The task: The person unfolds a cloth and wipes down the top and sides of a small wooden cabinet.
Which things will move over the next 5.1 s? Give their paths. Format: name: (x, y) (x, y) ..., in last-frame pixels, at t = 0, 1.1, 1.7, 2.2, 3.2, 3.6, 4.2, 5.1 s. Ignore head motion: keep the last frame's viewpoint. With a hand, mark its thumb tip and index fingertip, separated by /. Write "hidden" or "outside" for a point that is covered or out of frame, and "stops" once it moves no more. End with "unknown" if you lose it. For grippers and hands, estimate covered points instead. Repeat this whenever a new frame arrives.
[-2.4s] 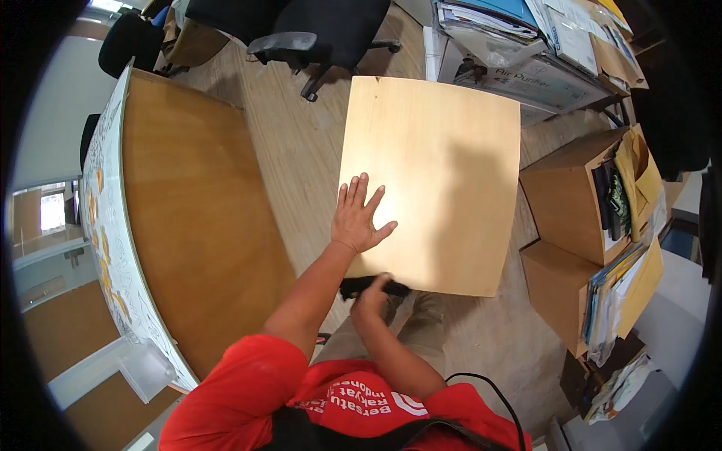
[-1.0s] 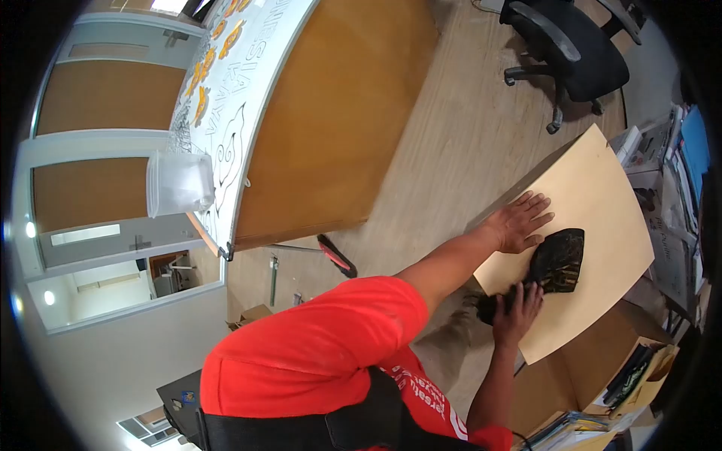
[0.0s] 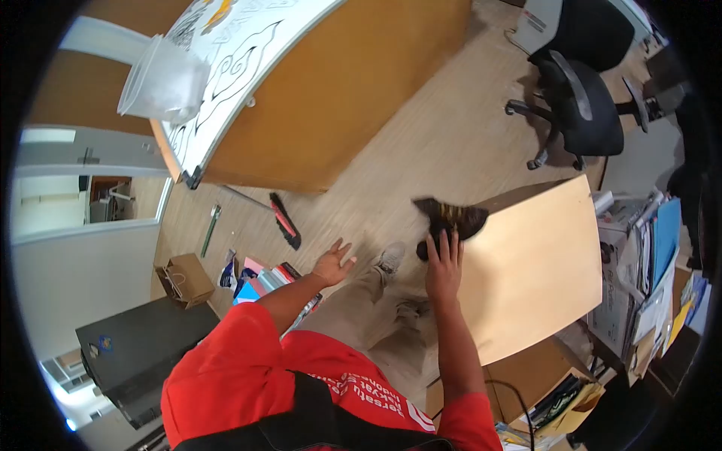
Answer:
black cloth with gold pattern: (449, 222) (445, 266) (517, 238) (501, 264) (375, 297) (344, 310) (330, 295) (498, 225)
left hand: (355, 261)/(349, 244) (365, 277)/(354, 265) (450, 262)/(444, 238) (430, 305)/(431, 276) (377, 288)/(371, 293) (346, 306)/(350, 296) (329, 302)/(330, 290) (502, 232)/(514, 222)
right hand: (438, 258)/(432, 235) (460, 291)/(449, 272) (495, 266)/(512, 256) (472, 277)/(489, 272) (373, 352)/(378, 343) (344, 330)/(344, 333) (332, 312)/(329, 315) (506, 313)/(521, 321)

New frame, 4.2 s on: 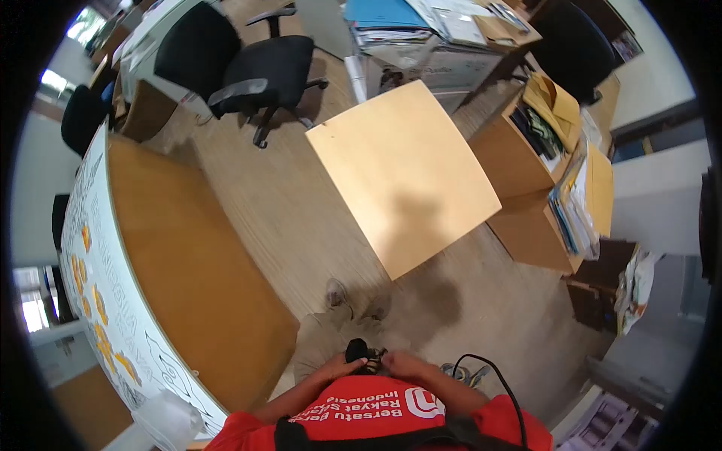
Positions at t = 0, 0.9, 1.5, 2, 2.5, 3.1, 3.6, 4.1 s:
black cloth with gold pattern: (364, 357) (333, 201) (348, 235) (311, 149) (356, 229) (340, 191) (340, 195) (325, 160)
left hand: (366, 361)/(362, 356) (337, 199)/(333, 185) (351, 240)/(349, 221) (302, 147)/(315, 132) (360, 228)/(346, 211) (345, 189)/(345, 179) (340, 192)/(348, 183) (325, 158)/(334, 155)
right hand: (379, 360)/(385, 361) (413, 203)/(427, 185) stops

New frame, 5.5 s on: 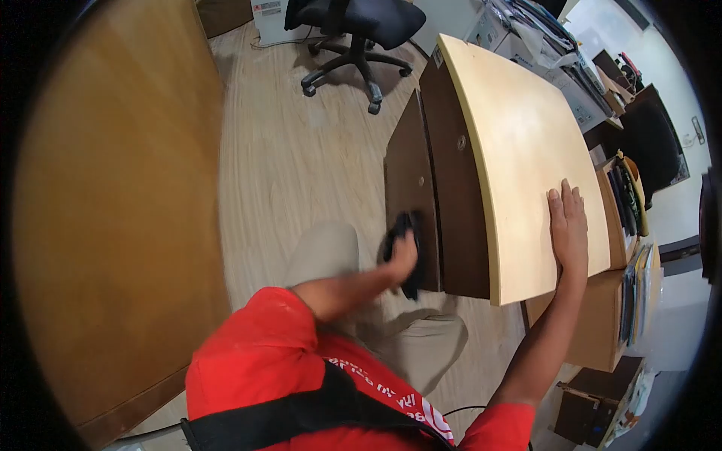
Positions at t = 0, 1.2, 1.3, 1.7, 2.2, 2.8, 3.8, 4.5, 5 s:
black cloth with gold pattern: (404, 246) (394, 234) (392, 244) (390, 264) (386, 229) (393, 222) (415, 104) (401, 148) (389, 160)
left hand: (409, 230)/(409, 244) (390, 219)/(396, 220) (389, 231)/(401, 232) (382, 248)/(394, 252) (387, 219)/(393, 220) (391, 204)/(402, 210) (411, 107)/(414, 116) (394, 149)/(399, 154) (386, 152)/(393, 159)
right hand: (551, 194)/(564, 184) (557, 194)/(565, 187) (557, 194)/(566, 186) (555, 196)/(567, 187) (551, 197)/(566, 186) (549, 196)/(565, 185) (553, 232)/(572, 211) stops

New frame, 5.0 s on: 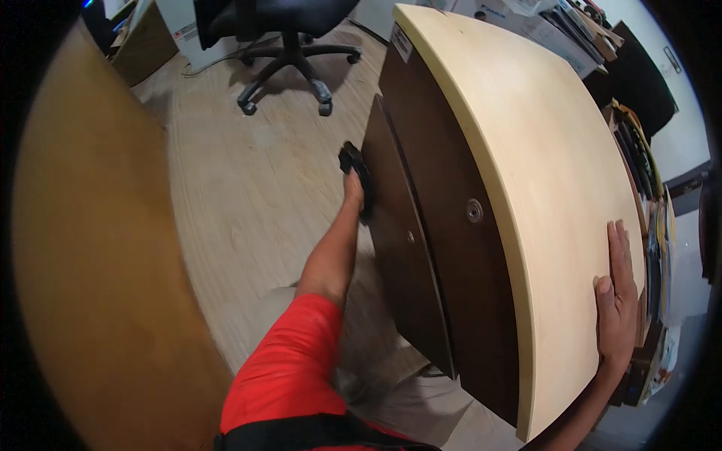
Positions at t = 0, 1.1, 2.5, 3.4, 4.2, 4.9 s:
black cloth with gold pattern: (355, 169) (372, 245) (395, 209) (416, 236) (371, 179) (423, 298)
left hand: (349, 162)/(360, 166) (371, 233)/(386, 237) (393, 217)/(402, 218) (422, 240)/(424, 222) (363, 178)/(373, 181) (438, 330)/(436, 312)
right hand: (595, 275)/(613, 229) (594, 270)/(612, 225) (596, 263)/(613, 220) (594, 261)/(611, 220) (600, 253)/(611, 216) (592, 229)/(606, 200)

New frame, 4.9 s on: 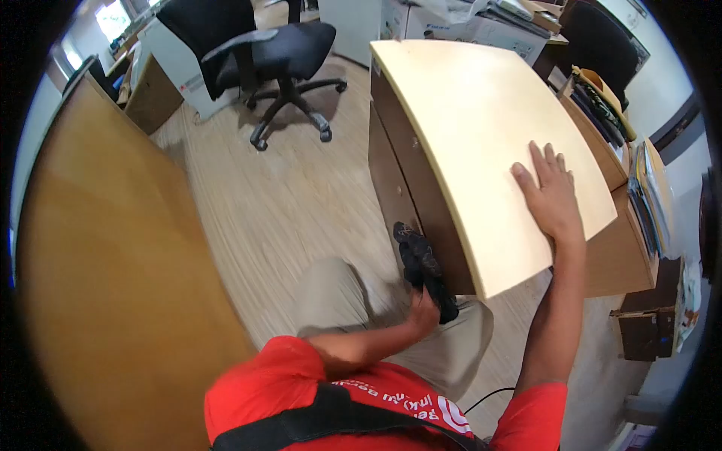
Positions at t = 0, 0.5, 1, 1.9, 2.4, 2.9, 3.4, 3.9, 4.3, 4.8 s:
black cloth with gold pattern: (422, 266) (410, 184) (597, 234) (608, 217) (559, 191) (530, 160) (477, 186) (496, 186) (486, 196) (528, 144)
left hand: (438, 290)/(435, 277) (409, 224)/(401, 186) (526, 116)/(517, 90) (491, 182)/(473, 127) (460, 181)/(433, 123) (470, 147)/(444, 100) (451, 129)/(431, 90) (444, 140)/(435, 100) (446, 147)/(436, 104) (446, 146)/(436, 101)
right hand: (516, 169)/(536, 148) (548, 162)/(541, 119) (599, 235)/(630, 233) (614, 212)/(617, 209) (553, 193)/(554, 183) (526, 159)/(524, 151) (466, 188)/(470, 182) (493, 180)/(491, 177) (485, 194)/(479, 194) (531, 142)/(522, 137)

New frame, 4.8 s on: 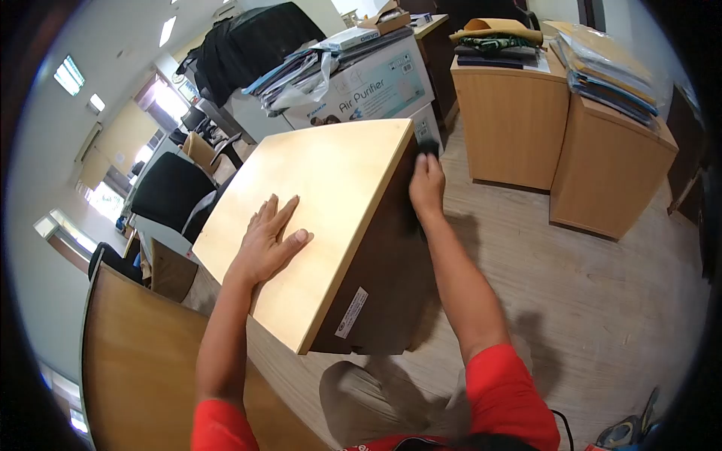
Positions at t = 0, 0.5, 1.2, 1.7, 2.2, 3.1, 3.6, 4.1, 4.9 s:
black cloth with gold pattern: (426, 152) (434, 287) (435, 176) (429, 301) (420, 322) (423, 282) (342, 323) (343, 323) (356, 314)
right hand: (423, 150)/(420, 151) (433, 263)/(436, 263) (430, 183)/(430, 178) (422, 298)/(425, 302) (420, 314)/(424, 316) (428, 258)/(428, 257) (337, 333)/(344, 300) (339, 334)/(339, 304) (350, 342)/(348, 320)

